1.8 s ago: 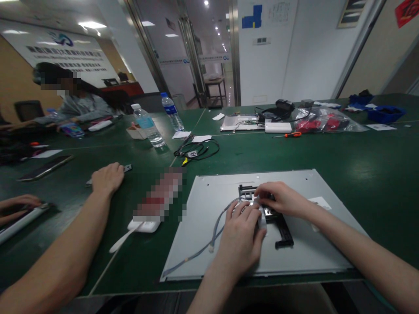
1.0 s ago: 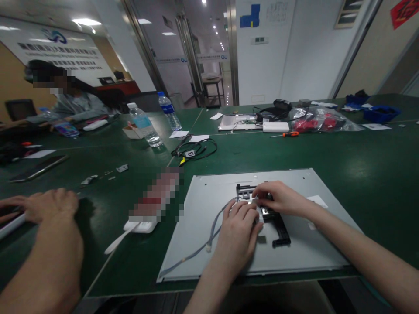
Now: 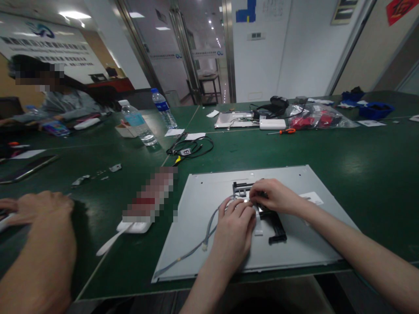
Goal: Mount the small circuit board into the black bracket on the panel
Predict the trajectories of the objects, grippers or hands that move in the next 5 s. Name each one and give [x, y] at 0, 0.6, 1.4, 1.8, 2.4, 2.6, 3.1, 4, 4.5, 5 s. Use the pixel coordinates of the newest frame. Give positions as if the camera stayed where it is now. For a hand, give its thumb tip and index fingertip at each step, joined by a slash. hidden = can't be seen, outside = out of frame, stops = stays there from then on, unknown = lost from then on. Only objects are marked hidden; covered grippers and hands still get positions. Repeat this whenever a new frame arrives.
left hand: [254, 219]/[259, 218] [253, 220]/[257, 218] [256, 219]/[260, 218] [254, 218]/[259, 218] [252, 218]/[259, 216] [251, 218]/[259, 216] [252, 219]/[259, 217] [252, 219]/[256, 216] [253, 224]/[257, 216] [257, 229]/[258, 218]

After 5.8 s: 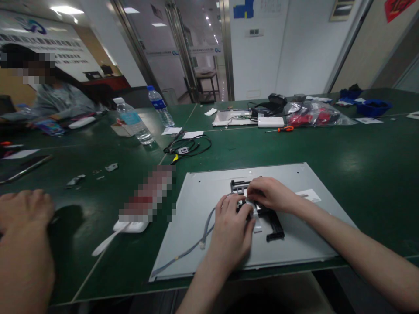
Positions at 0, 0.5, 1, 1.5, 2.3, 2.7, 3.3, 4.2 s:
right hand: [252, 197]/[250, 199] [254, 197]/[251, 199] [254, 197]/[249, 198] [255, 198]/[251, 199] [255, 197]/[252, 198] [254, 198]/[252, 200] [253, 197]/[251, 198] [291, 199]/[288, 197]

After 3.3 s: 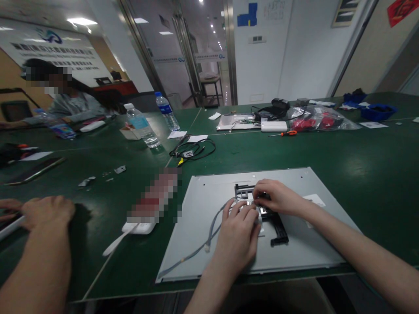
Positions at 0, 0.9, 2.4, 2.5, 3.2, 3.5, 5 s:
grey metal display panel with black bracket and circuit board: [255, 221] [255, 221] [260, 219] [278, 215] [381, 192] [389, 185] [266, 221]
right hand: [257, 201]/[255, 202] [295, 203]/[292, 201] [163, 284]/[183, 232] [188, 273]/[205, 226] [326, 212]/[347, 210] [347, 196]/[366, 205] [311, 234]/[319, 209]

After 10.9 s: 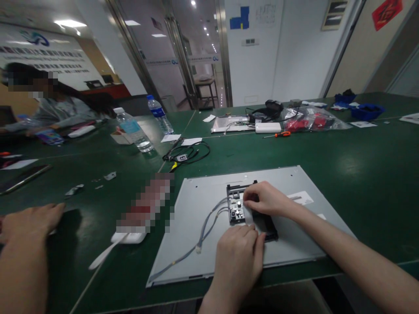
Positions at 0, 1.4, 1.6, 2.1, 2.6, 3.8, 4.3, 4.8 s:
left hand: [261, 237]/[262, 240] [257, 238]/[259, 228] [258, 238]/[260, 230] [258, 238]/[261, 229] [258, 239]/[261, 228] [258, 239]/[261, 232] stops

